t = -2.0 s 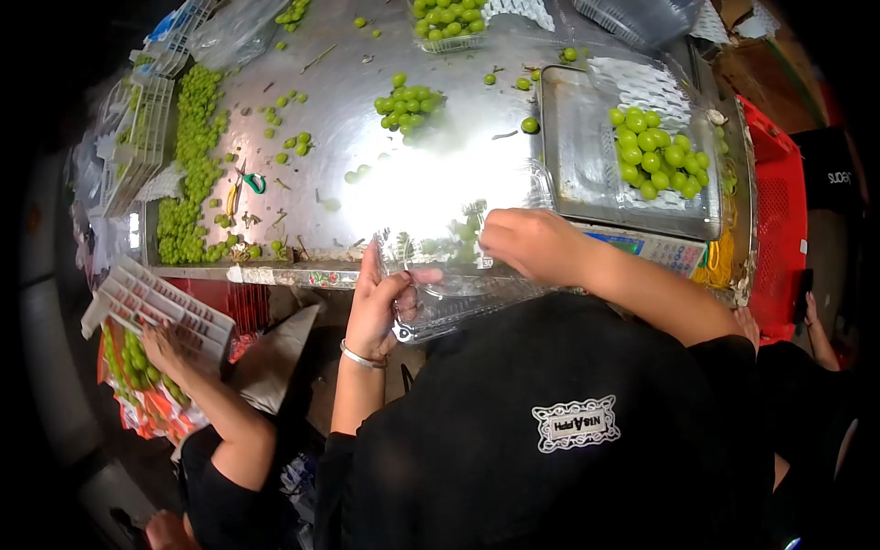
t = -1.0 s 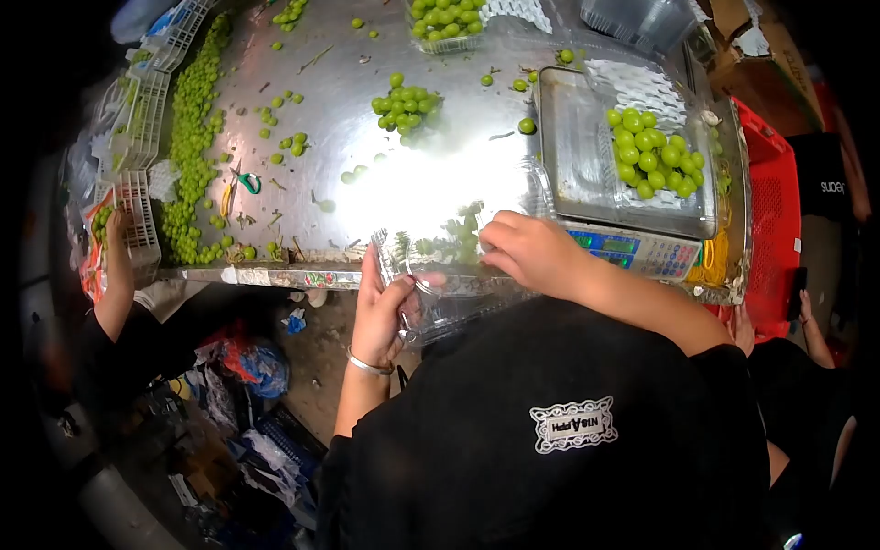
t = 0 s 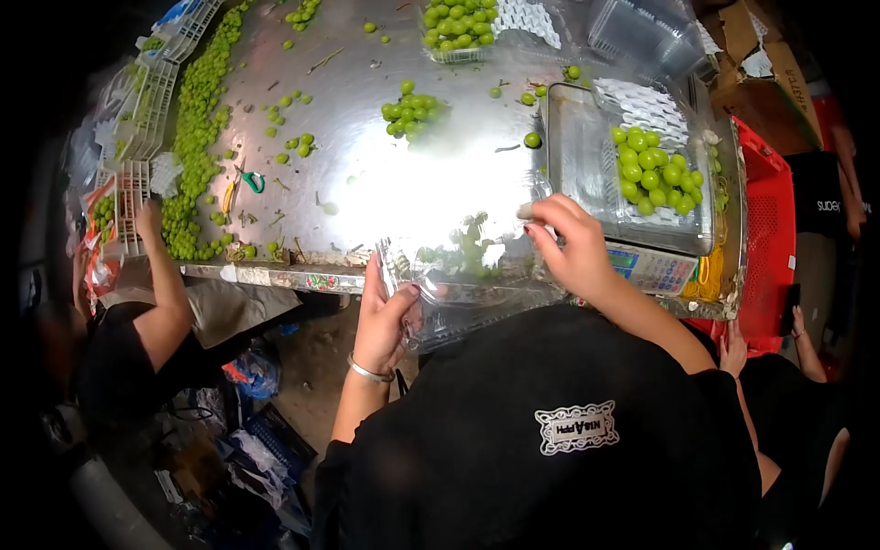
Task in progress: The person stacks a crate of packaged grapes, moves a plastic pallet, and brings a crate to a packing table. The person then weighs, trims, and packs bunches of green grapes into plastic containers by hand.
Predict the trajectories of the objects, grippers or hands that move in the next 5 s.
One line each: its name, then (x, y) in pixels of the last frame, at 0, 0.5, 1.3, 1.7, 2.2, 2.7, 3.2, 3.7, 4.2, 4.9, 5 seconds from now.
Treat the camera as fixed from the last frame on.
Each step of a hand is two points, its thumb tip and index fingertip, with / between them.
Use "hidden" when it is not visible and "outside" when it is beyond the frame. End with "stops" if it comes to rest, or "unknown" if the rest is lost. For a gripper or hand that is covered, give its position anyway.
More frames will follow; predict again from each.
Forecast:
empty clear plastic clamshell container: (461, 264) (463, 270) (461, 272) (460, 275) (463, 274) (461, 275) (462, 277) (455, 274) (280, 103) outside outside
left hand: (416, 288)/(392, 245) (422, 297)/(390, 248) (422, 295)/(391, 248) (423, 297)/(389, 251) (422, 298)/(391, 252) (423, 295)/(392, 250) (422, 300)/(387, 254) (420, 301)/(388, 258) (292, 207)/(195, 172) outside outside
right hand: (533, 232)/(530, 223) (522, 262)/(521, 257) (516, 265)/(509, 259) (517, 265)/(510, 260) (522, 270)/(513, 266) (514, 274)/(505, 265) (518, 276)/(509, 269) (511, 293)/(510, 279) (604, 205)/(594, 183) (639, 418)/(643, 420) (627, 416)/(631, 418)

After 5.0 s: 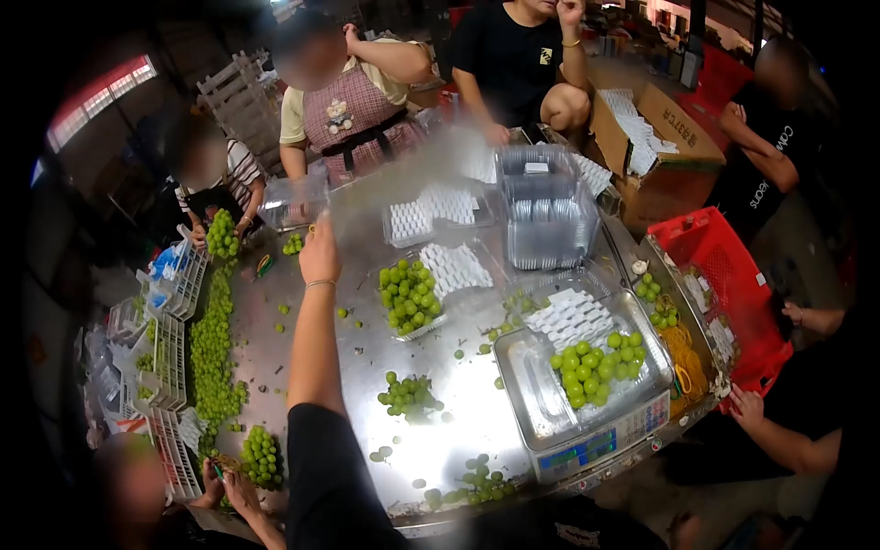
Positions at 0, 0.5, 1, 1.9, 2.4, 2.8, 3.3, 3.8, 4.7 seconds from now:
empty clear plastic clamshell container: (294, 199) (363, 240) (363, 240) hidden hidden hidden hidden hidden hidden
clear clamshell with large grape bunch and foam net: (429, 286) (429, 286) (429, 286) (429, 286) (429, 286) (429, 286) (429, 286) (429, 286) (315, 397)
clear clamshell with smaller grape bunch and foam net: (591, 353) (591, 353) (591, 353) (591, 353) (591, 353) (591, 353) (591, 353) (591, 353) (463, 333)
bunch of green grapes: (408, 395) (408, 395) (408, 395) (421, 411) (399, 445) (334, 441) (270, 414) (255, 446) (255, 446)
left hand: (334, 245)/(327, 214) (433, 320)/(423, 299) (482, 442)/(478, 429) (427, 386)/(399, 378) (385, 449)/(374, 440) (310, 455)/(313, 442) (253, 425)/(254, 413) (364, 323)/(360, 327) (327, 457)/(310, 431)
right hand: (682, 519)/(687, 518) (639, 507)/(642, 510) (685, 337)/(683, 317) (653, 360)/(653, 331) (671, 349)/(667, 332) (674, 337)/(669, 322) (680, 334)/(677, 320) (654, 346)/(653, 323) (534, 310)/(521, 292)

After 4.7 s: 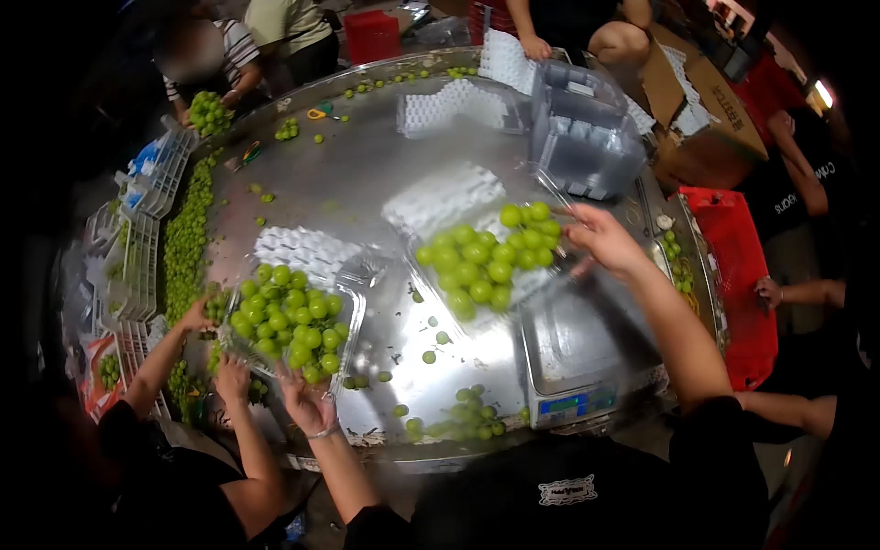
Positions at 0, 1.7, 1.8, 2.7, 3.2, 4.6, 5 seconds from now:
clear clamshell with large grape bunch and foam net: (294, 305) (618, 305) (618, 306) (610, 312) stops
clear clamshell with smaller grape bunch and foam net: (478, 245) (410, 227) stops
small sprig of green grapes: hidden hidden hidden (532, 400) (652, 409) (689, 385) hidden
small cluster of green grapes: (470, 412) (470, 412) (470, 412) (470, 412) (454, 420) hidden hidden
right hand: (572, 235)/(558, 211) (686, 317)/(684, 297) unknown

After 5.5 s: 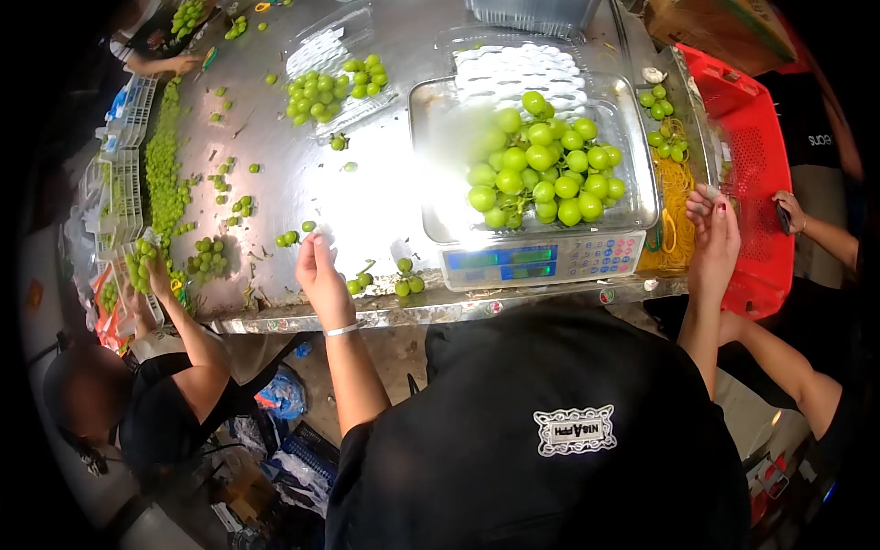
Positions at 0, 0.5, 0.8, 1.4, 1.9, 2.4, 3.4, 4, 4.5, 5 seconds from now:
clear clamshell with large grape bunch and foam net: (539, 151) (539, 151) (539, 151) (524, 150) (527, 148) (530, 150) (538, 162) (538, 164) (536, 218) (574, 213)
left hand: (320, 238)/(328, 228) (350, 225)/(355, 215) (430, 183)/(441, 164) (432, 74)/(426, 59) (424, 49)/(431, 55) (407, 53)/(415, 57) (408, 206)/(426, 192) (449, 227)/(444, 215) (487, 113)/(498, 113) (592, 168)/(581, 120)
right hand: (721, 203)/(703, 185) (591, 175)/(594, 141) (593, 24)/(581, 45) outside (590, 20)/(582, 33) outside (659, 150)/(623, 144) (629, 243)/(623, 255) (688, 172)/(689, 173) (678, 156)/(680, 159)

